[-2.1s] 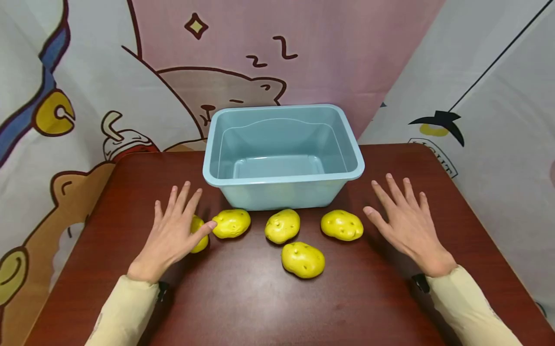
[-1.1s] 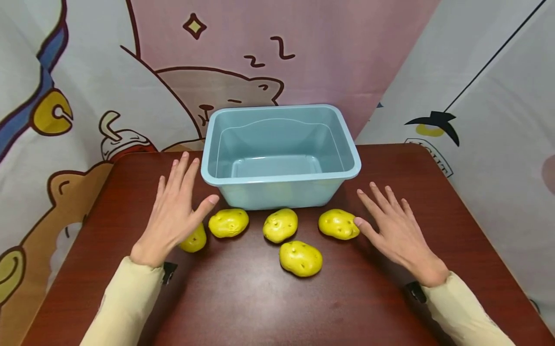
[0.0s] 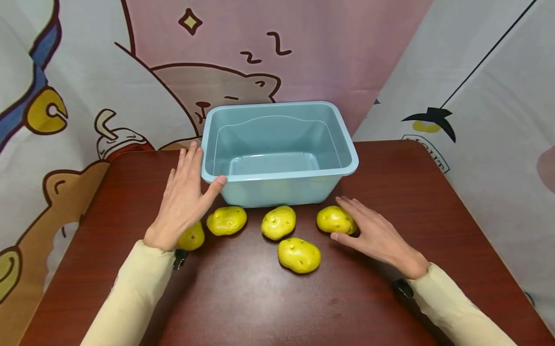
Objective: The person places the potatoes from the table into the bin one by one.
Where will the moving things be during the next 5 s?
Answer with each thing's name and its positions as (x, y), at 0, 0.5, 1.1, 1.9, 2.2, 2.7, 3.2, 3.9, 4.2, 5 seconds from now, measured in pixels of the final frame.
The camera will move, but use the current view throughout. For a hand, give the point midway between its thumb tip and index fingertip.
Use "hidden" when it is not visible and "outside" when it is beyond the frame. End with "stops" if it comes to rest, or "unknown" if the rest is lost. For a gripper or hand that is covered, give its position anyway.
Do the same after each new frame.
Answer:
yellow potato: (336, 220) (336, 221) (343, 217) (354, 204) (355, 195) (346, 166) (316, 139) (297, 142) (295, 144) (246, 166)
right hand: (341, 217) (342, 220) (349, 217) (359, 206) (362, 195) (354, 165) (324, 137) (302, 140) (300, 143) (324, 160)

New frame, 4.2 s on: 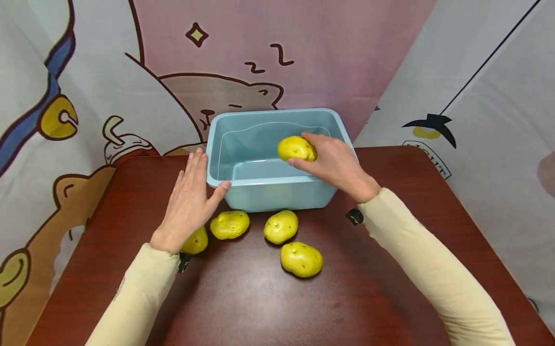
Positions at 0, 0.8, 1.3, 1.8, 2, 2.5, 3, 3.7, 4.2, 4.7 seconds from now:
yellow potato: (297, 150) (250, 171) stops
yellow potato: (302, 259) (302, 259) (302, 259) (302, 259) (302, 259) (300, 259) (300, 259) (300, 261) (302, 257) (314, 228)
right hand: (301, 148) (325, 166) (331, 207) (311, 243) (305, 250) (300, 258) (299, 261) (299, 263) (302, 257) (315, 228)

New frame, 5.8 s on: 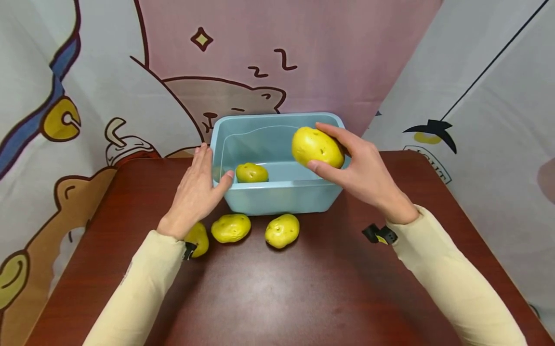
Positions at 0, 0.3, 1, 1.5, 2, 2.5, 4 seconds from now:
yellow potato: (317, 149) (313, 144) (303, 156) (295, 180) stops
right hand: (319, 145) (314, 140) (303, 151) (307, 144) (306, 186) (285, 238) (280, 243)

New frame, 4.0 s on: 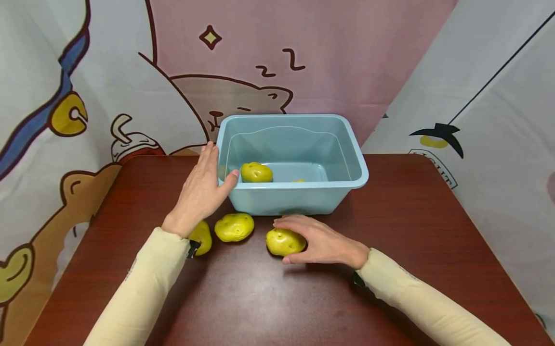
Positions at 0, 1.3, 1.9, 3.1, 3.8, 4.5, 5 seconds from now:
yellow potato: (286, 241) (297, 235) (323, 195) (307, 116) (290, 127) (286, 145) (302, 172)
right hand: (284, 244) (298, 236) (324, 196) (306, 115) (290, 125) (286, 141) (315, 114)

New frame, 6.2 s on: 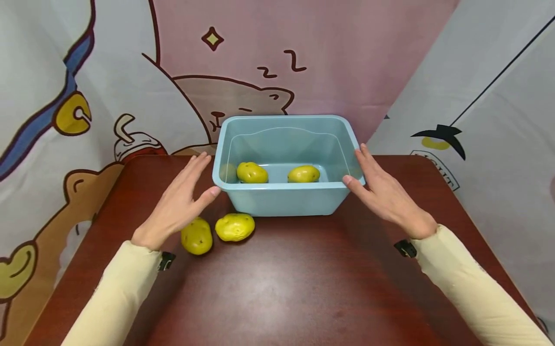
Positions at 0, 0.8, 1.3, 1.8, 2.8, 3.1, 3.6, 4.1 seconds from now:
yellow potato: (197, 236) (197, 236) (195, 239) (190, 242) (187, 235) (189, 230) (196, 218) (211, 200)
left hand: (220, 173) (206, 223) (208, 236) (200, 243) (198, 236) (202, 231) (211, 221) (225, 201)

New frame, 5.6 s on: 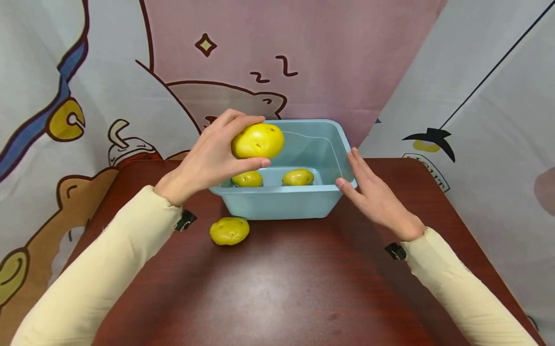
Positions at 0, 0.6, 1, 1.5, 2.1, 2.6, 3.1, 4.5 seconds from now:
yellow potato: (258, 142) (273, 140) (276, 154) (271, 184) stops
yellow potato: (230, 231) (230, 231) (230, 231) (230, 231) (230, 231) (230, 231) (230, 231) (230, 242)
left hand: (272, 142) (286, 141) (287, 153) (281, 151) (249, 165) (208, 201) (214, 225) (238, 244)

